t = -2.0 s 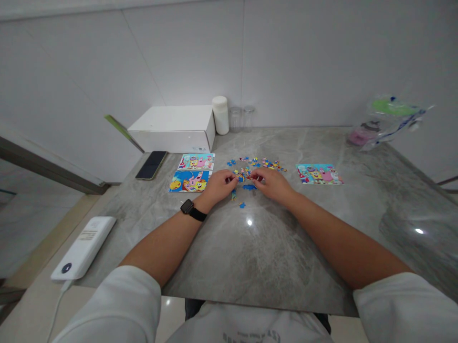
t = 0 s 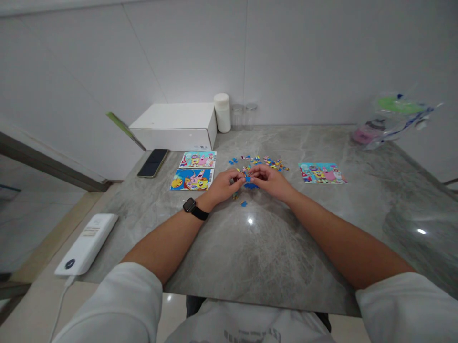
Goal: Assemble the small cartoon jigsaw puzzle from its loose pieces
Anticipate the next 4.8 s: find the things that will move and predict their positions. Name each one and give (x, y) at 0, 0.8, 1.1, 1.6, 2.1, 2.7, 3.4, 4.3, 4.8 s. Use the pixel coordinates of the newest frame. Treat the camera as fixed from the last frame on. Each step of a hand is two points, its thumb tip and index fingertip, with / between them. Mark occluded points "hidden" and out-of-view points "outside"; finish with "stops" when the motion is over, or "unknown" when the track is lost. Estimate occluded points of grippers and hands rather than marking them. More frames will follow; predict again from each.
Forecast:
small blue puzzle piece: (248, 178) (247, 180) (245, 183) (237, 190) (235, 196) stops
left hand: (245, 179)/(243, 184) (245, 179)/(242, 184) (244, 183)/(242, 185) (234, 179)/(232, 182) (234, 183)/(233, 186) (234, 185)/(235, 185) (233, 189)/(236, 187) (233, 182)/(234, 183) (225, 173)/(231, 171)
right hand: (249, 181)/(248, 174) (247, 182)/(246, 176) (245, 184)/(245, 179) (243, 193)/(239, 194) (241, 202)/(235, 202) (241, 202)/(235, 201) (247, 187)/(239, 185) (274, 158)/(269, 154) (292, 151)/(288, 146)

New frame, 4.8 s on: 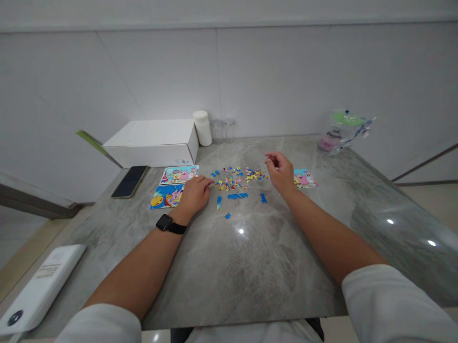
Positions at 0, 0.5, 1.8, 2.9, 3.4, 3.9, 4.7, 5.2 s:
dark blue and yellow puzzle piece: hidden hidden (260, 179) (234, 184) (233, 186) (250, 170) (265, 202) (268, 205)
left hand: (207, 187)/(214, 184) (209, 189)/(217, 185) (211, 189)/(218, 185) (227, 187)/(223, 192) (232, 192)/(228, 197) (229, 186)/(233, 197) (254, 219)/(258, 213) (263, 223)/(266, 213)
right hand: (267, 162)/(263, 157) (263, 169)/(258, 167) (262, 183)/(259, 181) (235, 184)/(233, 183) (232, 188)/(234, 189) (249, 172)/(250, 170) (269, 205)/(264, 204) (270, 209)/(266, 205)

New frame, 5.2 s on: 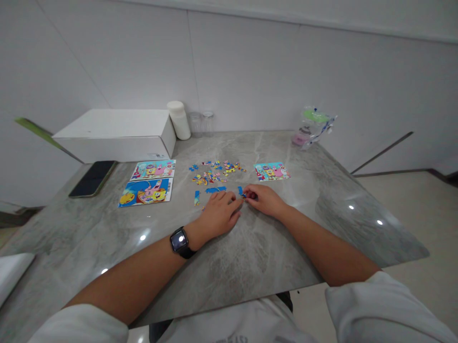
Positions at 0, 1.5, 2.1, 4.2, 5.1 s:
left hand: (239, 214)/(243, 204) (244, 215)/(244, 200) (245, 214)/(244, 198) (189, 166)/(191, 165) (201, 179)/(203, 177)
right hand: (247, 200)/(243, 197) (245, 201)/(245, 199) (246, 200)/(244, 198) (246, 179)/(239, 174) (221, 179)/(214, 176)

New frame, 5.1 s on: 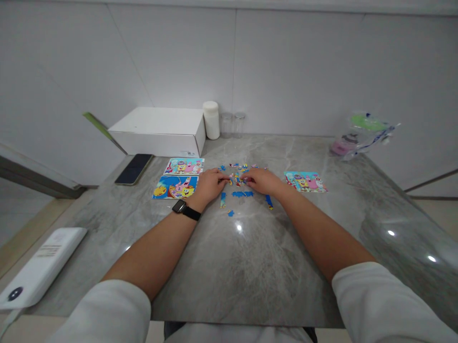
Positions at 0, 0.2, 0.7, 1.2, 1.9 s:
right hand: (248, 183)/(241, 179) (254, 174)/(249, 170) (254, 173)/(250, 173) (248, 177)/(245, 176) (245, 177)/(244, 177)

